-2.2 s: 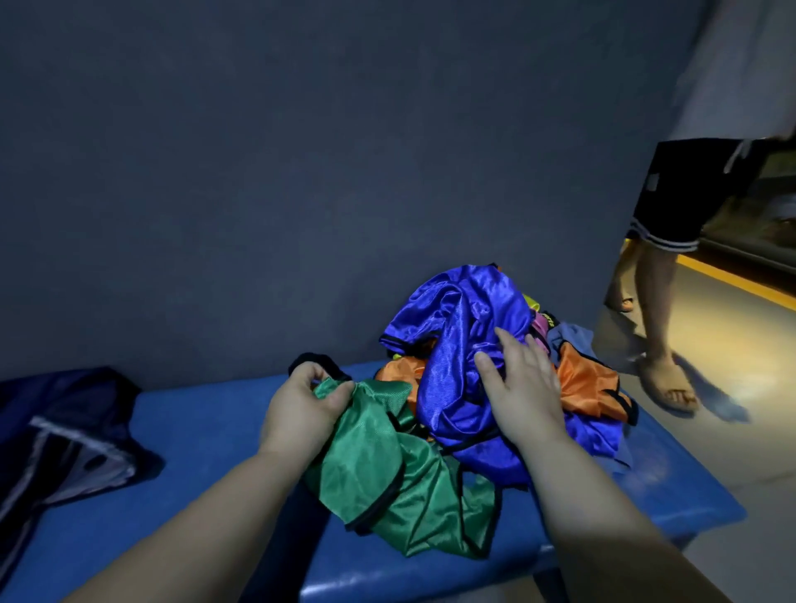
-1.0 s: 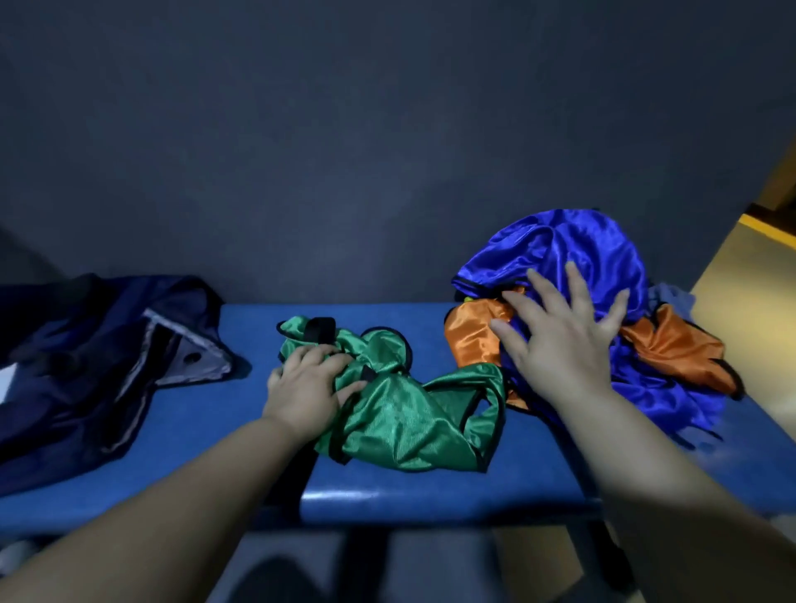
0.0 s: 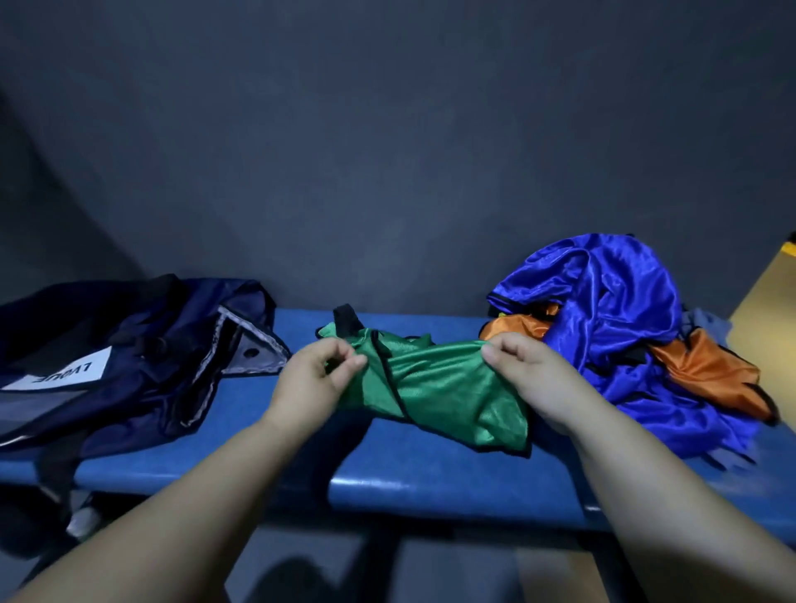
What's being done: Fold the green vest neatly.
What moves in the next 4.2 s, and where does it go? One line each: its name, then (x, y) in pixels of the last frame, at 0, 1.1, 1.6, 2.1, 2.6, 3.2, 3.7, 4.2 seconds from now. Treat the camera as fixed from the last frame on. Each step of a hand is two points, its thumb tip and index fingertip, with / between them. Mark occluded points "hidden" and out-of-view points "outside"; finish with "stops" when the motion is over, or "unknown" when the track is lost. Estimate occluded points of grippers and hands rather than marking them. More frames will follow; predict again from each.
green satin vest with black trim: (429, 385) (451, 374) (430, 363) (435, 354) (427, 364) (428, 355) (421, 366) (425, 360)
left hand: (367, 356)/(353, 370) (429, 399)/(416, 369) (401, 375)/(398, 367) (395, 297)/(381, 279) (502, 442)/(461, 410) (373, 276)/(377, 289) (399, 332)/(354, 304) (472, 375)/(454, 337)
right hand: (476, 349)/(483, 367) (507, 357)/(533, 305) (482, 411)/(483, 386) (498, 321)/(501, 319) (502, 323)/(490, 312) (527, 320)/(521, 311) (486, 409)/(496, 366) (496, 330)/(490, 303)

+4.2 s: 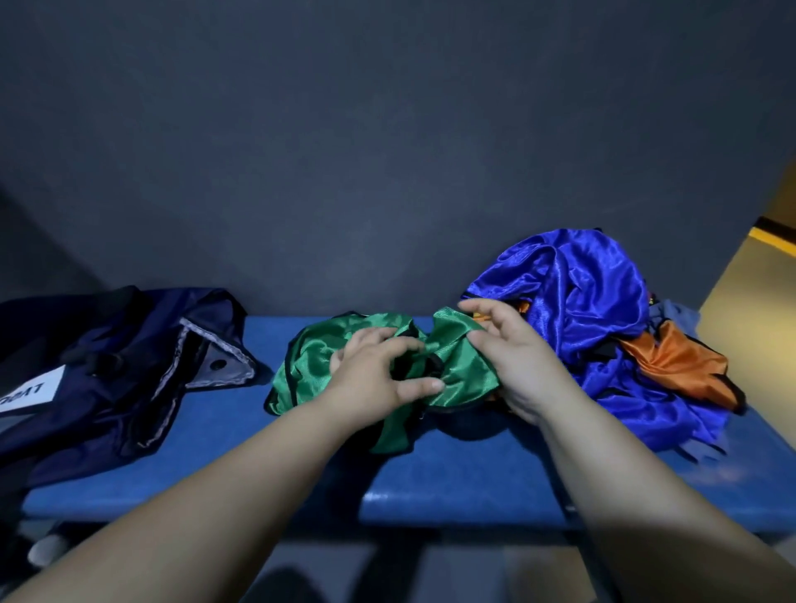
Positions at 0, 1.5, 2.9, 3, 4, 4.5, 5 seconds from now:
green satin vest with black trim: (392, 367) (427, 384) (437, 384) (428, 390) (404, 405) (410, 391) (415, 385)
left hand: (440, 380)/(423, 341) (482, 380)/(447, 308) (396, 378)/(358, 378) (387, 399)/(341, 407) (414, 379)/(418, 349) (386, 312)/(414, 339) (407, 340)/(405, 337)
right hand: (463, 333)/(455, 306) (502, 300)/(493, 299) (551, 290)/(552, 285) (540, 301)/(537, 298) (423, 357)/(415, 373) (425, 361)/(420, 354) (459, 324)/(453, 323)

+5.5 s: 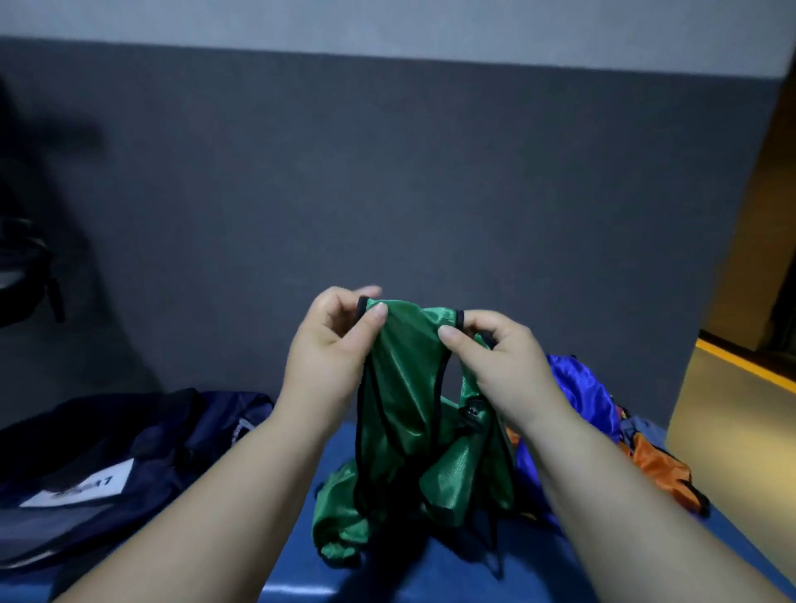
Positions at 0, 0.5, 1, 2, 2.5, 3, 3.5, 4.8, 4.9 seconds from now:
green satin vest with black trim: (417, 429) (403, 401) (391, 371) (392, 327) (415, 347) (414, 331) (422, 334) (396, 274) (405, 266)
left hand: (383, 307)/(372, 316) (376, 189)/(375, 186) (216, 59)/(221, 69) (203, 23)/(197, 45) (219, 73)/(206, 97) (210, 19)/(225, 78) (235, 53)/(235, 83) (400, 29)/(413, 60) (387, 9)/(409, 55)
right hand: (440, 331)/(439, 332) (395, 168)/(408, 180) (631, 124)/(635, 79) (663, 135)/(627, 115) (589, 105)/(607, 124) (622, 96)/(623, 83) (619, 78)/(619, 84) (386, 45)/(429, 75) (380, 32)/(427, 61)

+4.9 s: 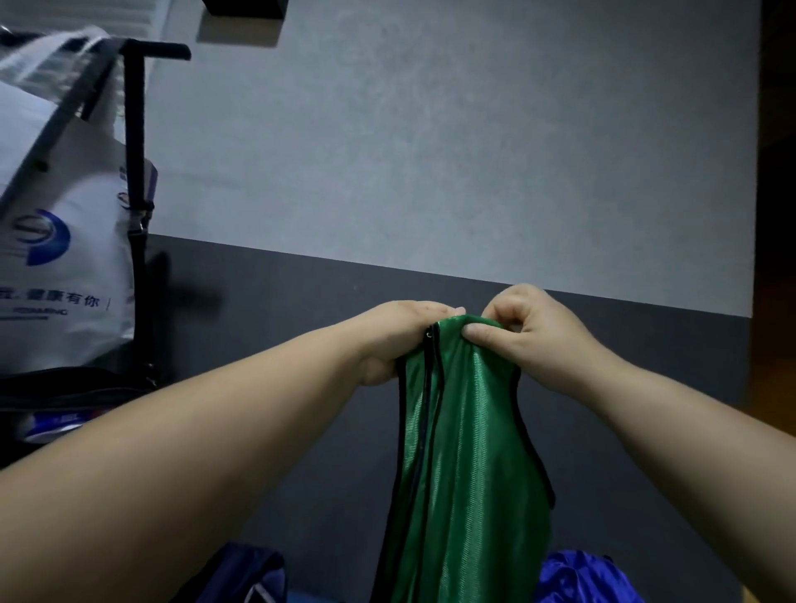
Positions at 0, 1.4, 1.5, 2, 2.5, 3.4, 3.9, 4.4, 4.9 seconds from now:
green satin vest with black trim: (466, 472) (491, 500) (496, 505) (500, 514) (476, 516) (486, 527) (523, 548) (583, 517) (572, 508)
left hand: (464, 311)/(474, 334) (447, 359)/(466, 337) (453, 363)/(462, 346) (449, 351)/(432, 338) (466, 352)/(467, 349) (498, 385)/(501, 384) (522, 397)/(523, 389) (546, 437)/(566, 432) (534, 461)/(526, 401)
right hand: (461, 326)/(487, 343) (476, 342)/(530, 337) (477, 343)/(530, 339) (486, 354)/(539, 336) (490, 341)/(491, 343) (478, 329)/(492, 355) (484, 320)/(515, 359) (517, 277)/(542, 296) (538, 259)/(558, 281)

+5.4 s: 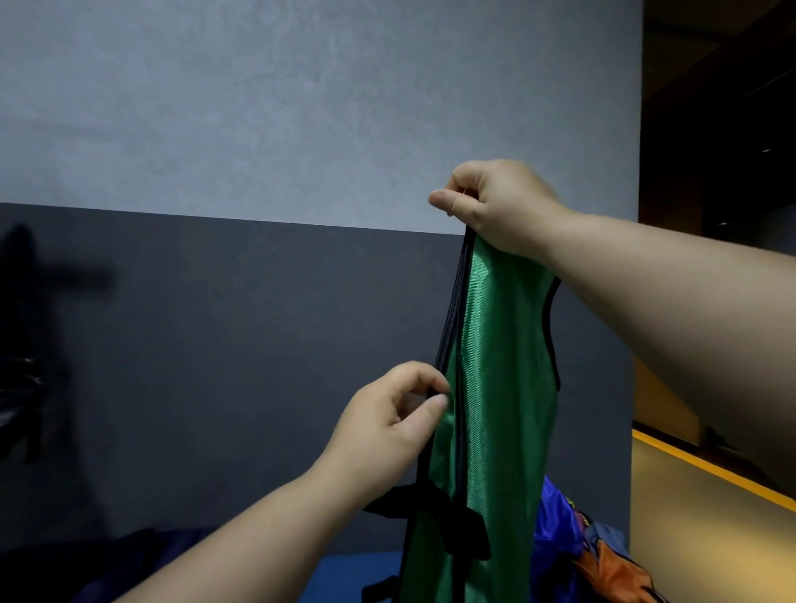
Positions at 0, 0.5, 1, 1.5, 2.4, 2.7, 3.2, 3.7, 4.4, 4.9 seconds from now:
green satin vest with black trim: (488, 429) (496, 429) (482, 453) (475, 461) (397, 509) (403, 515) (407, 507) (406, 505) (347, 494) (304, 490)
left hand: (454, 395)/(452, 389) (451, 412)/(431, 440) (408, 431)/(413, 377) (402, 461)/(406, 454) (390, 391)/(393, 402) (393, 394)/(393, 403) (395, 386)/(371, 374) (410, 435)/(378, 359) (353, 422)/(351, 399) (305, 431)/(297, 431)
right hand: (431, 192)/(455, 209) (448, 177)/(472, 194) (485, 200)/(509, 222) (499, 211)/(512, 234) (391, 392)/(402, 389) (390, 403)/(401, 407) (400, 388)/(405, 394) (388, 353)/(391, 356) (350, 334)/(350, 335) (342, 353)/(341, 352)

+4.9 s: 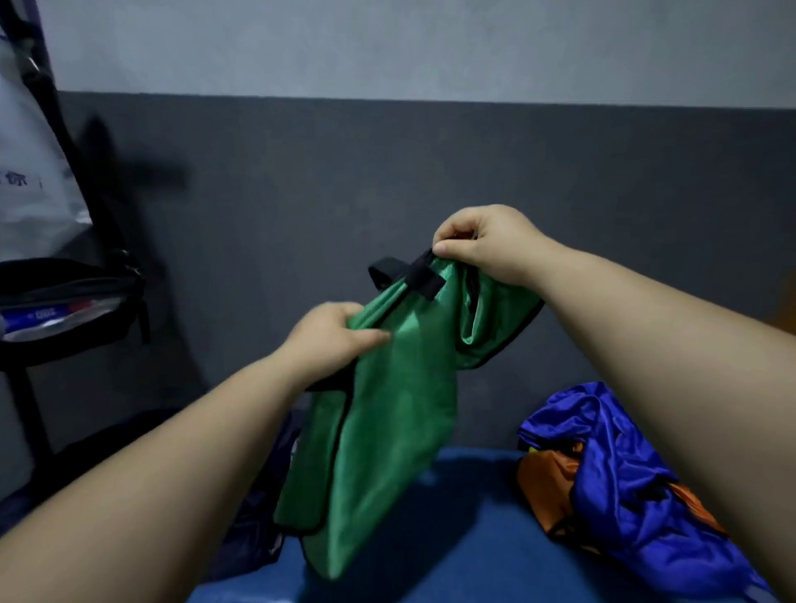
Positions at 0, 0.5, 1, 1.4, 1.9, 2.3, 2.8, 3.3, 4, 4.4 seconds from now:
green satin vest with black trim: (392, 392) (461, 511) (490, 545) (485, 548) (481, 548) (489, 542) (493, 545) (496, 546) (494, 546) (490, 537)
left hand: (391, 333)/(381, 333) (467, 510)/(439, 486) (488, 529)/(461, 508) (410, 503)/(412, 489) (407, 517)/(404, 471) (409, 498)/(398, 505) (397, 502)/(391, 485) (418, 526)/(432, 510) (427, 534)/(409, 530) (402, 491)/(394, 480)
right hand: (432, 249)/(431, 247) (527, 443)/(535, 448) (580, 487)/(580, 495) (578, 483)/(579, 490) (578, 483)/(576, 488) (579, 482)/(580, 486) (589, 476)/(586, 479) stops

